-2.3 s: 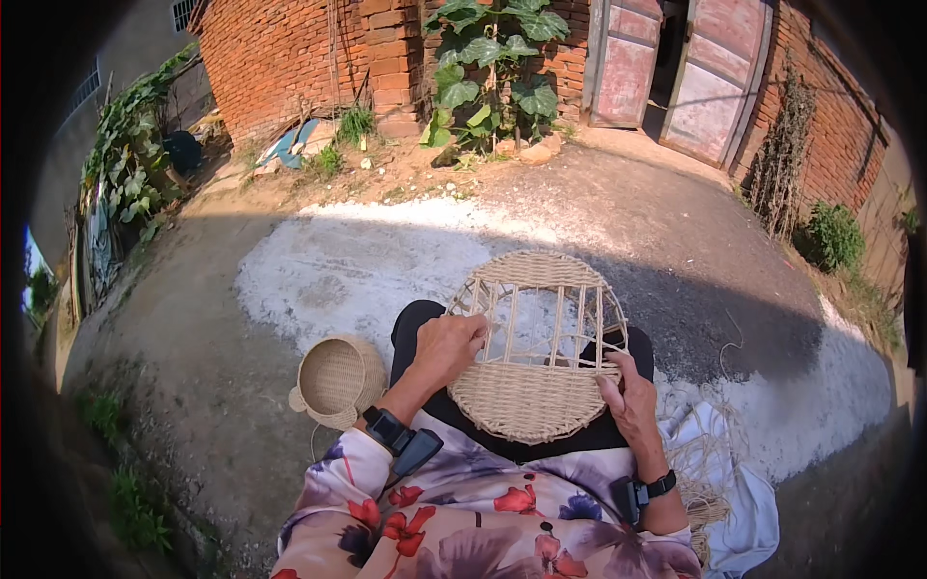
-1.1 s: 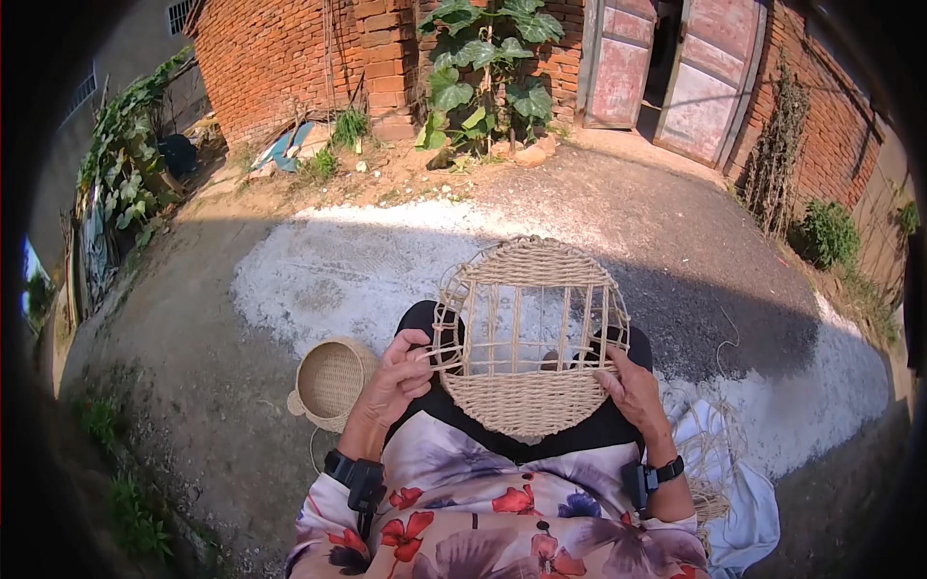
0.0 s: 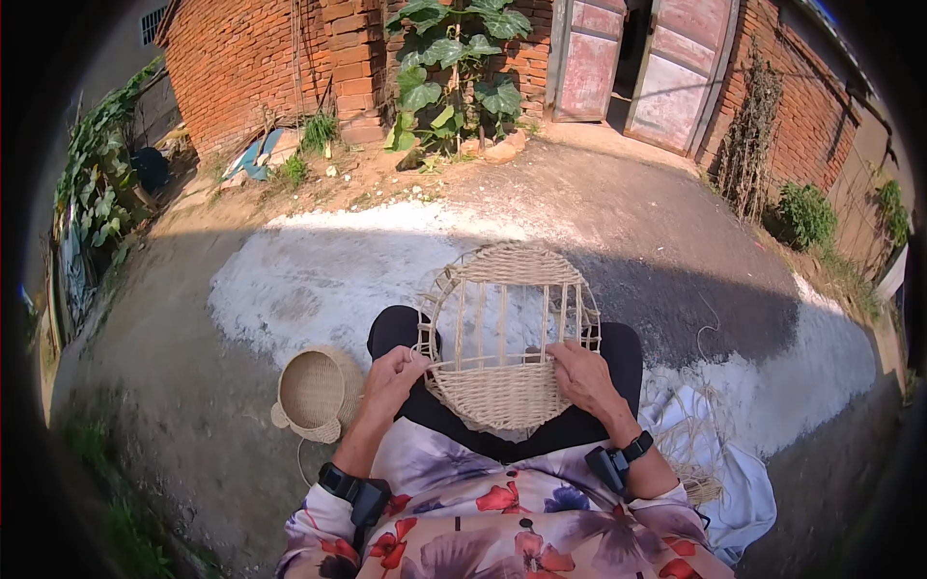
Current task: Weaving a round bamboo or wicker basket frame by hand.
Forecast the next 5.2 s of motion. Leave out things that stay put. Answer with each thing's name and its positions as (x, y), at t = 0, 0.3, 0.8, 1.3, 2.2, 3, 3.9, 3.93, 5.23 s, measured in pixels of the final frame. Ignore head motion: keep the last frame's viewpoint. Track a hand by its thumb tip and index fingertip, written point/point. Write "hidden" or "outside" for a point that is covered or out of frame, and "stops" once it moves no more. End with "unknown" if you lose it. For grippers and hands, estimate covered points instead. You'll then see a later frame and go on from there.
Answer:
round half-woven wicker basket frame: (508, 336) (506, 338) (511, 337) (511, 339) (512, 338) (529, 335) (512, 336) (511, 336) (520, 335)
short beige weaving cord: (478, 359) (481, 363) (494, 361) (483, 360) (482, 366) (459, 366) (448, 351) stops
left hand: (422, 361)/(421, 365) (429, 370)/(422, 378) (438, 397)/(436, 392) (433, 388)/(432, 383) (428, 376)/(428, 374) (441, 362)/(436, 361) (438, 347)/(433, 341) (434, 345)/(429, 338) (453, 363)/(434, 343)
right hand: (561, 366)/(549, 352) (571, 368)/(559, 358) (587, 364)/(574, 357) (552, 362)/(541, 356) (592, 361)/(588, 357) (583, 362)/(581, 360) (471, 359)/(475, 356) (472, 360)/(476, 356) (461, 361)/(468, 360)

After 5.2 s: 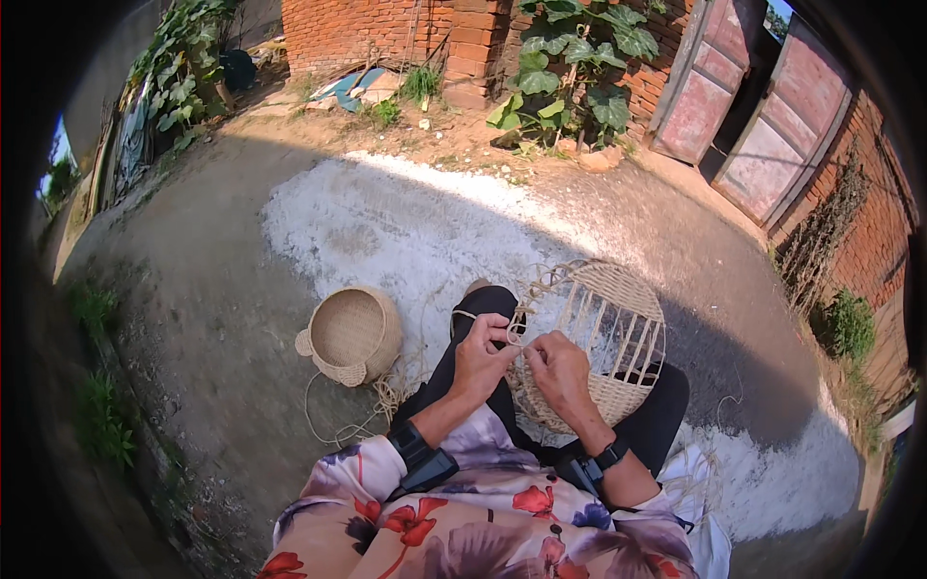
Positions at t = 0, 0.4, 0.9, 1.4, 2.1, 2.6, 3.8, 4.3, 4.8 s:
short beige weaving cord: (516, 342) (512, 339) (518, 338) (497, 331) (563, 336) (588, 364) (582, 317) (564, 356) (622, 359)
left hand: (517, 350)/(504, 324) (514, 348)/(502, 319) (524, 344)/(515, 320) (509, 333)/(509, 317) (511, 336)/(513, 316) (512, 342)/(512, 316) (542, 348)/(535, 345) (544, 367)/(540, 351) (573, 363)/(575, 358)
right hand: (529, 351)/(534, 352) (526, 352)/(531, 353) (543, 352)/(542, 328) (518, 343)/(514, 324) (562, 361)/(546, 347) (573, 358)/(574, 363) (566, 315)/(562, 312) (579, 352)/(581, 337) (629, 350)/(622, 354)

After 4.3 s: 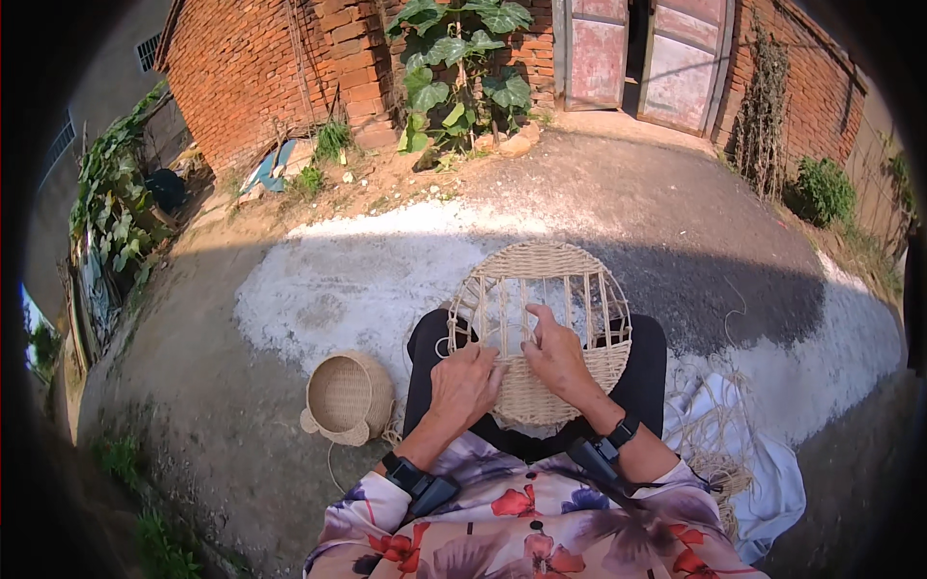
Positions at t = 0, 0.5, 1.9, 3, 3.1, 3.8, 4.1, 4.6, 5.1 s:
round half-woven wicker basket frame: (539, 331) (539, 332) (525, 330) (509, 332) (508, 331) (517, 333) (524, 333) stops
short beige weaving cord: (519, 352) (576, 332) (561, 334) hidden hidden hidden hidden hidden hidden
long beige weaving cord: hidden hidden hidden hidden hidden (647, 449) (648, 449) (626, 420) (617, 362)
left hand: (502, 370)/(494, 356) (529, 355)/(528, 350) (558, 351)/(555, 347) (576, 333)/(566, 334) (577, 333)/(565, 333) (590, 363)/(588, 349) (595, 368)/(597, 344) (610, 435)/(620, 414) (493, 327)/(491, 349)
right hand: (531, 343)/(529, 327) (578, 322)/(574, 328) (564, 332)/(567, 323) (664, 432)/(663, 436) (661, 439)/(660, 443) (629, 450)/(629, 446) (630, 451)/(630, 453) (637, 423)/(634, 423) (691, 383)/(688, 384)

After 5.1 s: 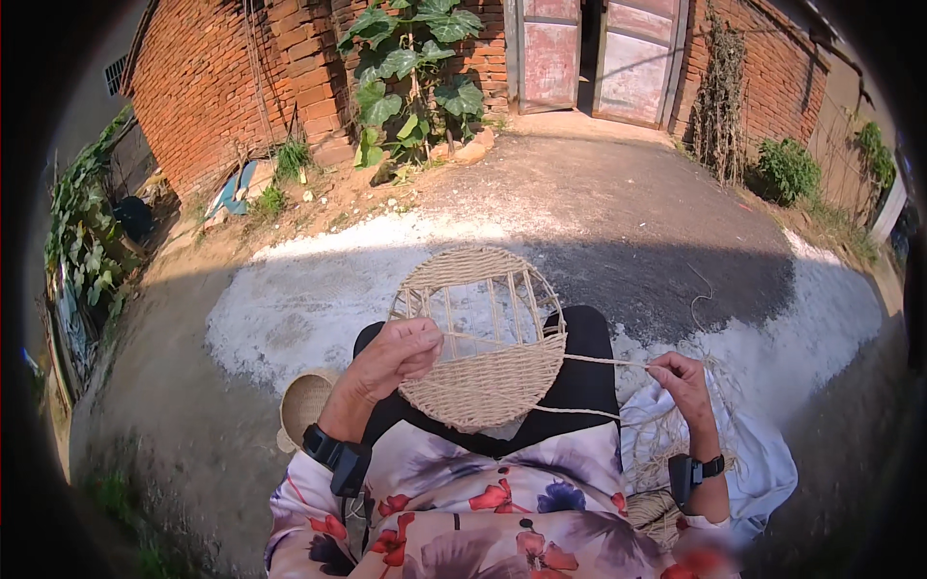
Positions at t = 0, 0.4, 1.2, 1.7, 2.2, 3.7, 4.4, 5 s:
long beige weaving cord: (568, 358) (543, 331) (542, 361) (564, 408) (548, 414) (503, 449) (495, 429) (426, 399)
left hand: (437, 334)/(438, 355) (330, 282)/(336, 297) (268, 288)/(277, 300) (416, 302)/(417, 297) (491, 335)/(506, 339) (479, 423)/(475, 416) (466, 437)/(467, 431) (282, 424)/(290, 432)
right hand: (651, 372)/(649, 373) (697, 367)/(696, 372) (727, 391)/(728, 392) (727, 354)/(723, 351) (566, 427)/(563, 398) (533, 453)/(545, 451) (515, 411)/(503, 421) (600, 338)/(591, 339)

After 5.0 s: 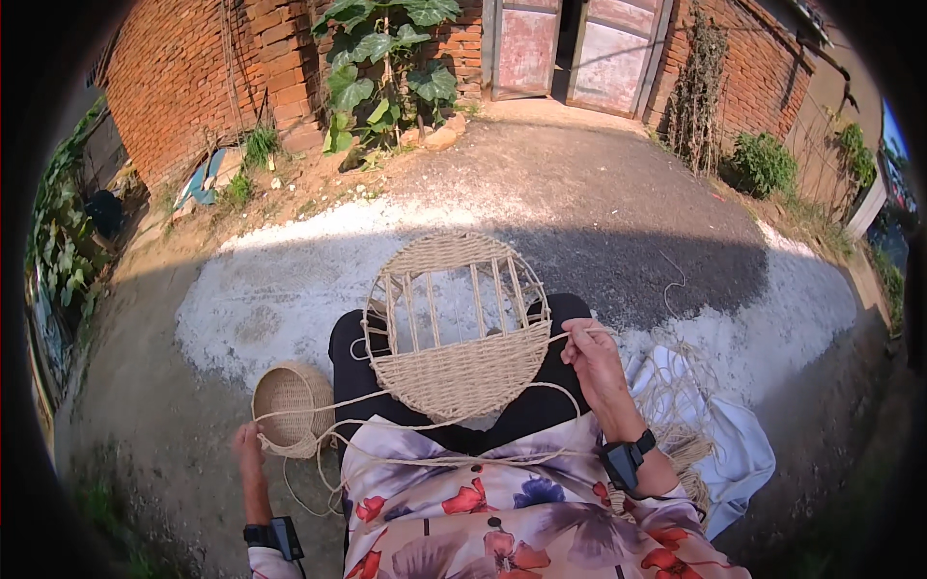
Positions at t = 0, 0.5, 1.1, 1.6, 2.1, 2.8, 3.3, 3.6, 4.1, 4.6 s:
long beige weaving cord: (398, 391) (423, 428) (424, 432) (347, 410) (391, 413) (392, 412) (362, 401) (367, 399) (385, 413) (390, 410)
left hand: (253, 422)/(261, 431) (275, 425)/(268, 410) (402, 415)/(402, 413) (347, 383)/(347, 388) (346, 380)/(351, 387) (333, 386)/(337, 391) (328, 385)/(331, 388) (335, 368)/(334, 373) (371, 352)/(365, 360) (376, 347)/(367, 356)
right hand: (576, 326)/(567, 327) (526, 353)/(523, 349) (436, 405)/(437, 403) (503, 519)/(495, 534) unknown

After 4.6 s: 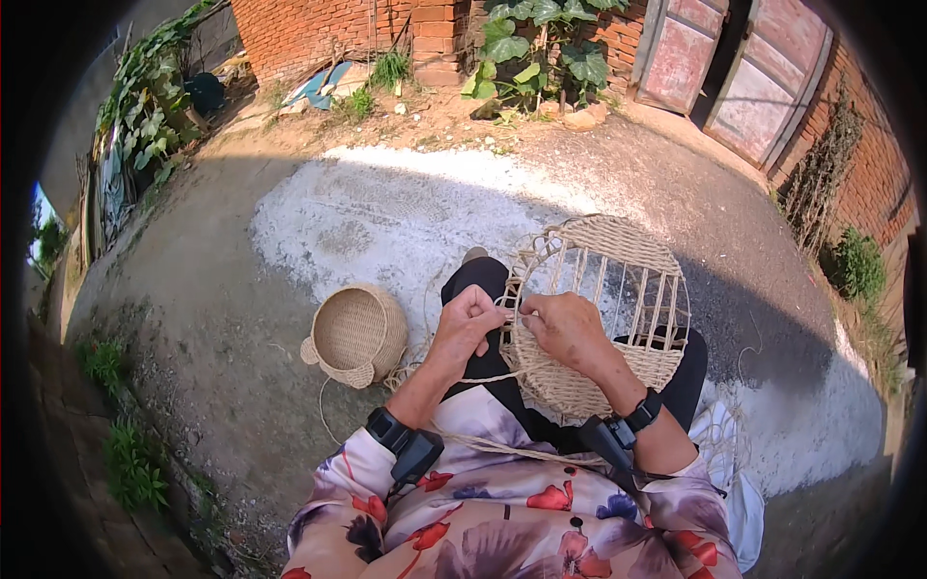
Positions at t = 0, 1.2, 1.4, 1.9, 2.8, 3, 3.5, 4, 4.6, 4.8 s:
left hand: (504, 311)/(491, 316) (506, 304)/(504, 305) (501, 297)/(500, 300) (497, 297)/(491, 289) (458, 360)/(461, 364) (451, 343)/(448, 337) (488, 333)/(488, 325) (516, 320)/(516, 315) (499, 313)/(497, 302) (492, 315)/(487, 302)
right hand: (530, 317)/(533, 319) (581, 327)/(576, 332) (583, 327)/(576, 330) (546, 321)/(545, 313) (543, 390)/(540, 386) (553, 374)/(553, 370) (557, 353)/(555, 344) (559, 323)/(555, 314) (540, 323)/(539, 324) (544, 320)/(545, 325)

